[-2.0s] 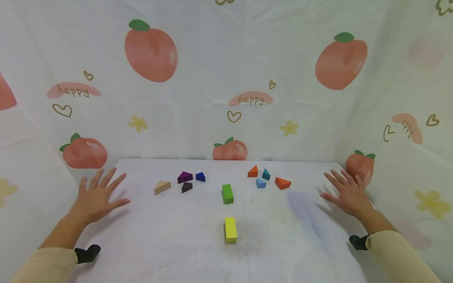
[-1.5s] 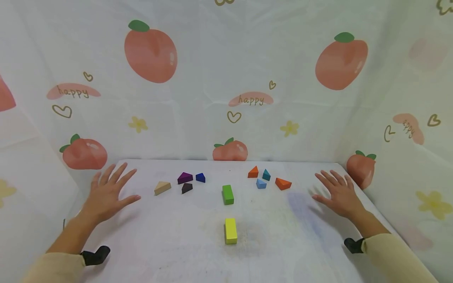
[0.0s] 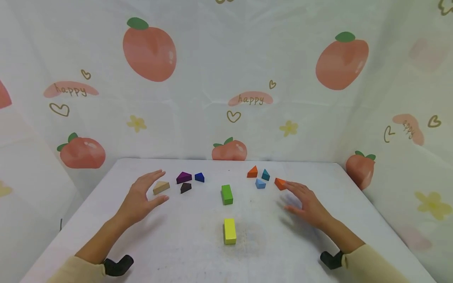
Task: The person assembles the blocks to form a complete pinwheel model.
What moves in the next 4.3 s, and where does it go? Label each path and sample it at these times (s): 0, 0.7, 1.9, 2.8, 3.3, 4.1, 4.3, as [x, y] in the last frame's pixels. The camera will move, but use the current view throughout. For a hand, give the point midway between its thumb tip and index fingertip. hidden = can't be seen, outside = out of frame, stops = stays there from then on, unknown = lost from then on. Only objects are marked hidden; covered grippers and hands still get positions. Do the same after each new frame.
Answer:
left hand: [163, 186] [177, 183] [205, 188] [220, 191] [224, 194] stops
right hand: [282, 198] [273, 198] [247, 209] [232, 223] [229, 230] stops

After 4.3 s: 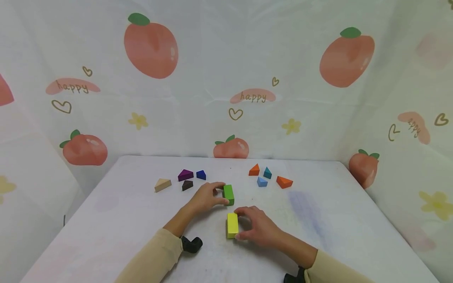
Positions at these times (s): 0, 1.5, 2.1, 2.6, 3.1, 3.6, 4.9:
yellow rectangular block: [233, 226] [236, 216] [233, 216] stops
left hand: [225, 195] [228, 199] [228, 197] [228, 197] [230, 202] [232, 209] [232, 210]
right hand: [232, 226] [235, 218] [233, 216] stops

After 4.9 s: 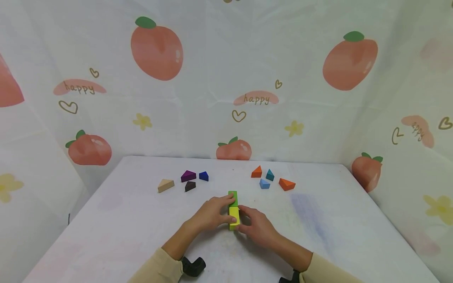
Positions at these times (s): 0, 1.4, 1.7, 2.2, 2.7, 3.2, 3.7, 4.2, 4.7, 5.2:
light blue triangular block: [264, 184] [264, 184] [264, 184] [264, 184] [264, 184] [264, 183] [264, 182] [261, 180] [254, 178] [242, 180]
right hand: [234, 219] [243, 211] [248, 205] [253, 192] [255, 186] [259, 184] [261, 185] [255, 184] [249, 182] [238, 181]

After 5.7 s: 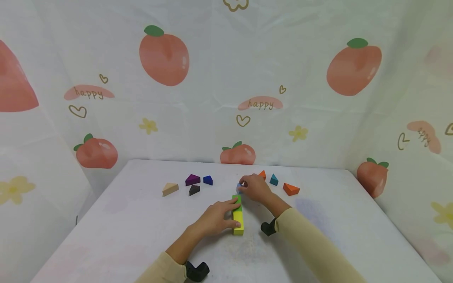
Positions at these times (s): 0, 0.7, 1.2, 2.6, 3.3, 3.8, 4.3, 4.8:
light blue triangular block: [241, 188] [239, 191] [236, 192] stops

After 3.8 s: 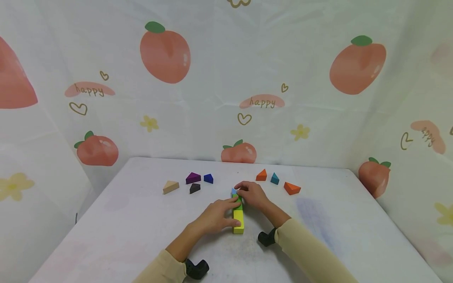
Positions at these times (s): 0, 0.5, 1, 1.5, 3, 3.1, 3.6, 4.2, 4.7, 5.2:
large orange triangular block: [292, 189] [292, 189] [292, 189] [292, 189] [292, 189] [292, 189] [292, 189] [291, 189] [288, 186] [281, 181]
right hand: [234, 191] [230, 191] [231, 191] [237, 186] [278, 177] [280, 179] [287, 188] [289, 190] [285, 187] [278, 181]

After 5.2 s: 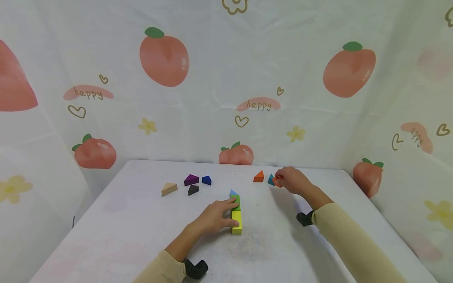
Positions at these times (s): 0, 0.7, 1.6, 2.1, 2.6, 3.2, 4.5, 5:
large orange triangular block: [278, 182] [265, 173] [248, 182] [243, 186] [240, 188] [239, 190] stops
right hand: [275, 182] [262, 174] [245, 182] [240, 187] [240, 186] [239, 188] [236, 190] [236, 190]

